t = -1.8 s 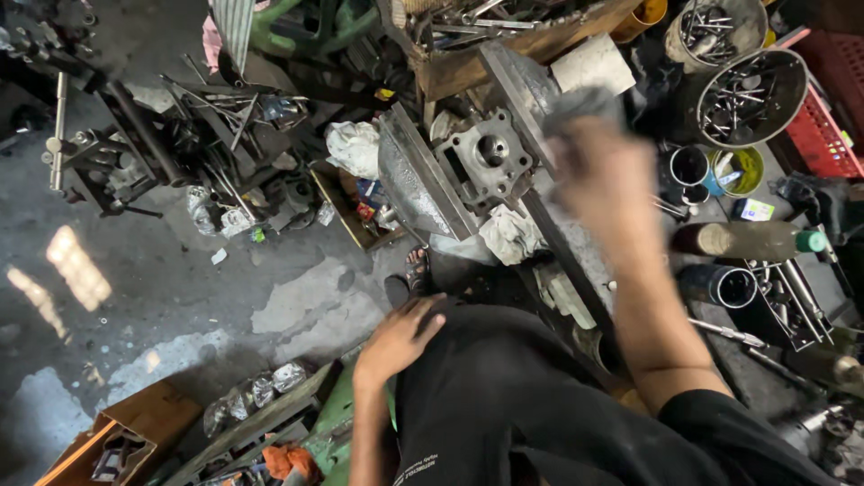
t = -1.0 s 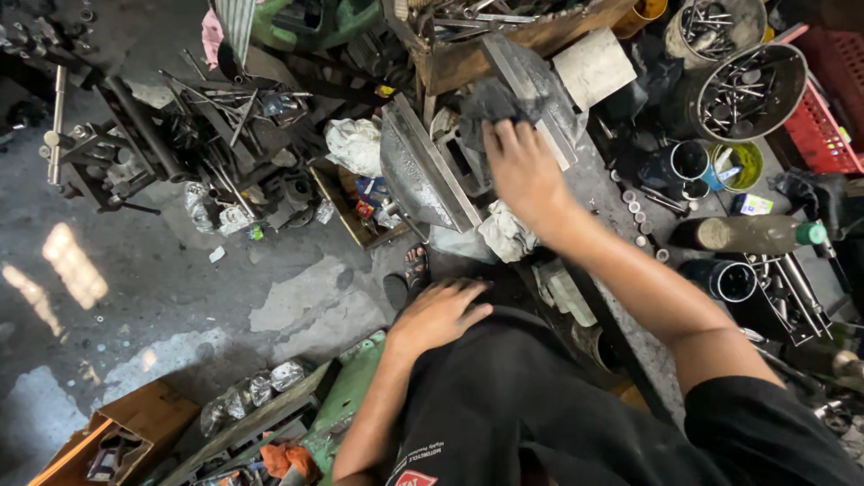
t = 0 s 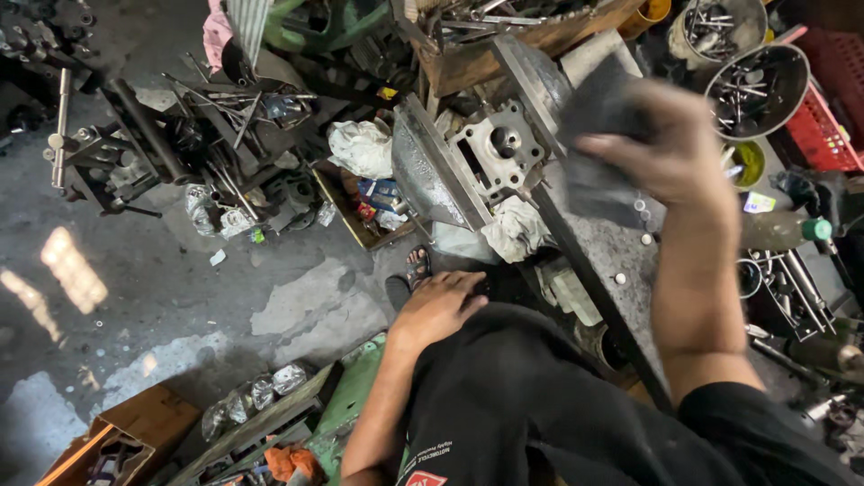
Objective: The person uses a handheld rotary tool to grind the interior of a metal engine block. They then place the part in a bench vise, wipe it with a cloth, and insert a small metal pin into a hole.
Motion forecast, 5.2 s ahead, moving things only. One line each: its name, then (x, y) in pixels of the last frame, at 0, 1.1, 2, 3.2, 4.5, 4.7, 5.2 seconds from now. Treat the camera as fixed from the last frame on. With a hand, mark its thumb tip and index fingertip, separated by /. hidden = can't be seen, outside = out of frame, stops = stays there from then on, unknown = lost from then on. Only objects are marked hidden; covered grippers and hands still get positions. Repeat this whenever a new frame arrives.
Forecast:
dark grey cloth: (603, 142) (567, 154) (645, 97) stops
left hand: (485, 303)/(479, 276) (493, 310)/(490, 283) (496, 310)/(492, 283) (506, 320)/(503, 294) (539, 296)/(546, 283) (523, 303)/(529, 290) (524, 289)/(534, 270)
right hand: (608, 120)/(603, 92) (573, 152)/(575, 115) (491, 173)/(485, 132) (544, 180)/(539, 170) unknown

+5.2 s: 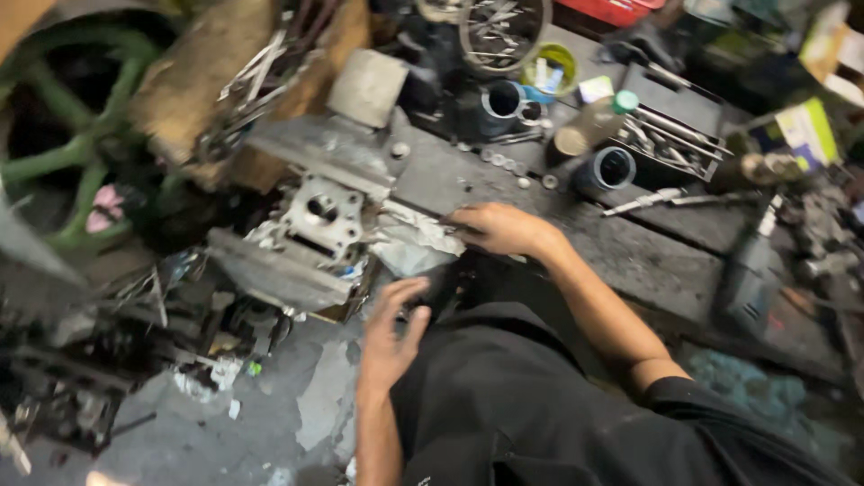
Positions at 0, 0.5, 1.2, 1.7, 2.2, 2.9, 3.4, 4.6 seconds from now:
left hand: (420, 310)/(418, 289) (276, 234)/(274, 230) (302, 236)/(296, 235) (278, 240)/(275, 240) (434, 236)/(434, 231) (561, 230)/(551, 242) (536, 212)/(536, 225) (635, 177)/(628, 178)
right hand: (460, 238)/(446, 223) (466, 306)/(456, 294) (632, 198)/(637, 190) (724, 168)/(728, 170) (645, 166)/(650, 155) (625, 211)/(623, 195) (634, 211)/(626, 186) (675, 228)/(622, 178)

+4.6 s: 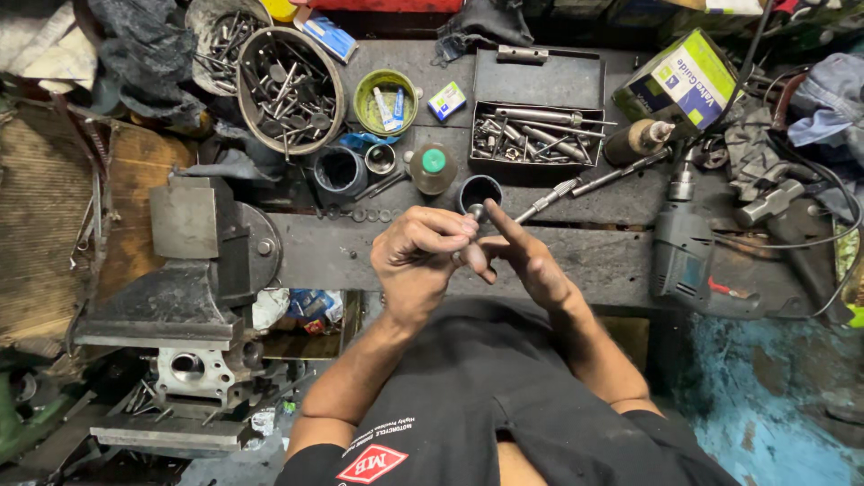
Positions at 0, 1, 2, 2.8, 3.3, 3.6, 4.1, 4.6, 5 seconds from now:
metal engine valve: (473, 216) (432, 224) (392, 331) (334, 378) (308, 398) (284, 449) hidden hidden hidden
metal engine valve: hidden hidden (460, 387) hidden hidden (322, 341) (170, 374) (192, 362) (192, 363)
left hand: (470, 238)/(457, 248) (434, 232)/(399, 244) (394, 338)/(364, 347) (340, 388)/(322, 407) (320, 405)/(305, 433) (297, 445)/(286, 471) (266, 481)/outside (207, 421)/(207, 430) (209, 422)/(207, 440)
right hand: (546, 263)/(490, 203) (513, 251)/(484, 208) (506, 274)/(413, 266) (397, 343)/(356, 295) (390, 325)/(333, 333) (338, 337)/(336, 317) (183, 365)/(169, 328) (202, 347)/(189, 343) (215, 361)/(189, 357)

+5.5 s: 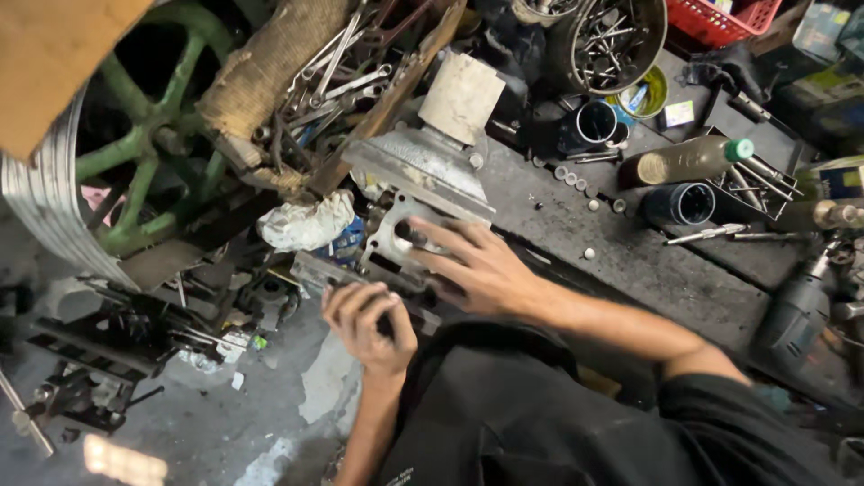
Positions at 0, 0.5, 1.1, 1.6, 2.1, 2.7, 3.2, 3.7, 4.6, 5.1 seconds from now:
thin dark tube: hidden (519, 141) (504, 176) (467, 258) (463, 257) (457, 259) (457, 258) (458, 259) hidden hidden
left hand: (391, 293)/(391, 300) (406, 278)/(403, 277) (404, 279)/(404, 280) (445, 276)/(427, 242) (440, 271)/(425, 238) (443, 272)/(427, 238) (442, 270)/(419, 227) (441, 270)/(411, 212) (443, 271)/(422, 229) (517, 365)/(521, 339)
right hand: (446, 277)/(432, 256) (519, 147)/(538, 151) (519, 164)/(492, 142) (458, 252)/(447, 246) (445, 242)/(437, 235) (428, 255)/(418, 239) (435, 247)/(425, 236) (435, 253)/(426, 242) (452, 258)/(441, 251) (674, 159)/(786, 144)

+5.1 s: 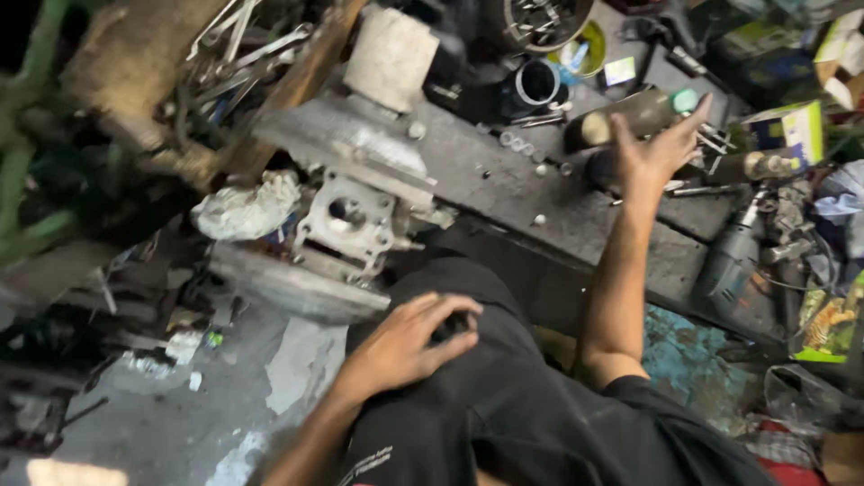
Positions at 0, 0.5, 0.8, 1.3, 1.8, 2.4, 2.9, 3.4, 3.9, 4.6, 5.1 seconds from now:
plastic bottle with green cap: (637, 119) (535, 187) (454, 241) (443, 225) (618, 101) (614, 128) stops
left hand: (466, 343)/(469, 316) (446, 269)/(420, 247) (426, 231)/(420, 204) (426, 225)/(398, 203) (419, 213)/(397, 190) (410, 223)/(399, 207) (411, 221)/(396, 200) (403, 214)/(397, 207) (393, 211)/(380, 204) (372, 195)/(393, 190) (371, 198)/(391, 195)

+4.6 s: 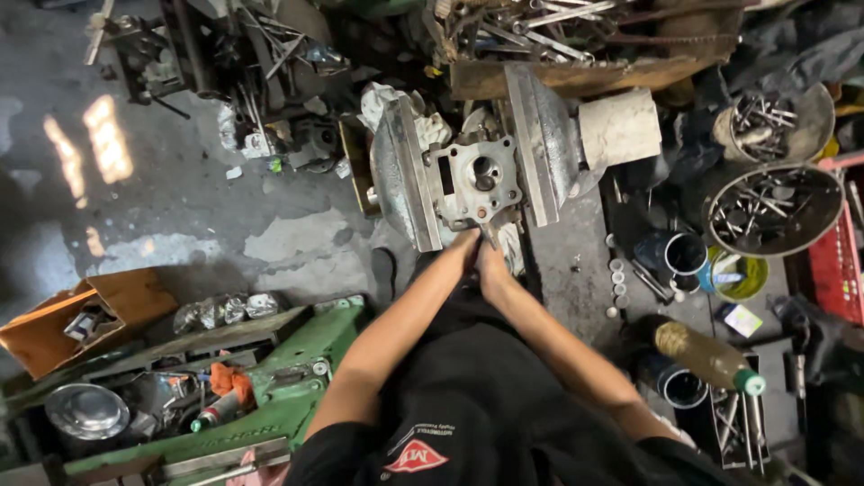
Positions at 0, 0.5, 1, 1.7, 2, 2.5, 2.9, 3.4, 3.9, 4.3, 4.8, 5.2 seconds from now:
thin dark tube: (482, 235) (481, 245) (489, 244) (484, 230) (482, 222) (483, 218) (483, 217) (488, 212) stops
left hand: (494, 207)/(507, 222) (491, 208)/(501, 223) (492, 221)/(501, 219) (487, 209)/(505, 219) (485, 205)/(500, 212) stops
right hand: (485, 196)/(461, 203) (490, 196)/(480, 194) (483, 190)/(466, 188) (489, 193)/(468, 194) (494, 188)/(472, 187) (494, 191)/(471, 188) (496, 194)/(475, 190) (500, 187)/(473, 185) (490, 193)/(478, 184) (496, 186)/(473, 183) stops

